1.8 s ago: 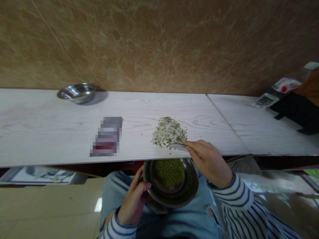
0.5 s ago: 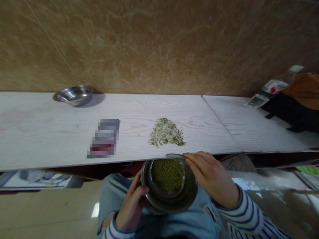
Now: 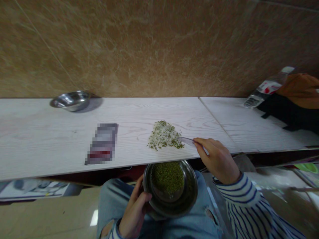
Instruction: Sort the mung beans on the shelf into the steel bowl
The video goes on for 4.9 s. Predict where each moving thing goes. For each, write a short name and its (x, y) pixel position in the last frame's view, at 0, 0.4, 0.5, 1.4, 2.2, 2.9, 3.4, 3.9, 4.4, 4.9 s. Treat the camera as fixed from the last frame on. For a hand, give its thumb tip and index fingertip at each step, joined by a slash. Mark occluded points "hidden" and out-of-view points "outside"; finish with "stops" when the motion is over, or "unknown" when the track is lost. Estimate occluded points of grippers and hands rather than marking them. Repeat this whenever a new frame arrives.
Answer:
steel bowl with mung beans: (170, 187) (173, 189) (173, 189) (178, 187) (178, 186) (183, 185) stops
small metal knife: (190, 141) (176, 143) (174, 140) (177, 132) (188, 125) (195, 135) (198, 142) (199, 149) (191, 150) (197, 156)
left hand: (150, 192)/(147, 174) (150, 193)/(147, 173) (150, 192)/(147, 173) (157, 190)/(154, 171) (156, 188)/(152, 171) (162, 189)/(157, 171) stops
right hand: (196, 146)/(193, 141) (183, 144)/(178, 142) (180, 140)/(176, 138) (181, 132)/(177, 130) (193, 126)/(190, 124) (201, 136)/(196, 133) (205, 145)/(201, 140) (207, 152)/(202, 147) (198, 153)/(193, 148) (207, 160)/(201, 154)

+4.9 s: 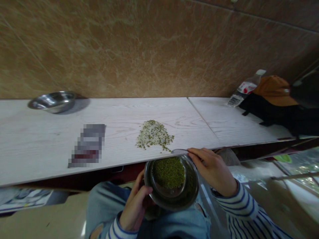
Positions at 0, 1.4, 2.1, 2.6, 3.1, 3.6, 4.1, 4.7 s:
steel bowl with mung beans: (171, 181) (170, 181) (169, 181) (169, 181) (169, 181) (169, 180) (165, 181) (163, 181)
small metal knife: (183, 152) (176, 145) (184, 147) (182, 150) (177, 150) (178, 148) (173, 146) (170, 145)
left hand: (151, 186)/(149, 168) (149, 185)/(147, 168) (149, 186)/(146, 169) (149, 186)/(146, 169) (148, 185)/(146, 168) (149, 185)/(146, 168) (145, 186)/(142, 168) (143, 187)/(141, 168)
right hand: (191, 155)/(186, 150) (184, 147)/(179, 143) (193, 149)/(188, 146) (190, 152)/(185, 148) (185, 152)/(180, 147) (186, 149)/(181, 145) (181, 147)/(176, 143) (178, 146)/(172, 143)

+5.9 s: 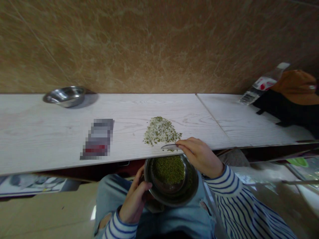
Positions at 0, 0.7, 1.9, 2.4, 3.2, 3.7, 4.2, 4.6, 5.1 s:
steel bowl with mung beans: (171, 179) (174, 180) (174, 180) (175, 179) stops
small metal knife: (173, 147) (190, 150) (171, 132) (186, 125) (185, 138) (176, 136) (186, 122) (189, 132) (185, 124)
right hand: (181, 147)/(175, 143) (199, 153)/(193, 148) (177, 133)/(172, 131) (191, 127)/(189, 125) (192, 139)/(188, 137) (182, 133)/(176, 133) (191, 122)/(188, 121) (196, 133)/(192, 131) (191, 124)/(187, 122)

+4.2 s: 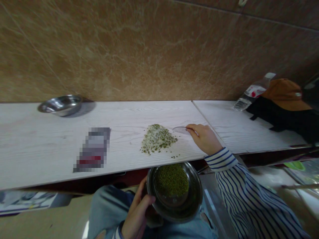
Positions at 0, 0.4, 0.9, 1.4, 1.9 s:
small metal knife: (183, 129) (186, 140) (182, 131) (192, 146) (187, 152)
right hand: (188, 130)/(184, 128) (192, 140)/(189, 138) (187, 131)/(183, 129) (199, 149)/(195, 145) (195, 156)/(190, 151)

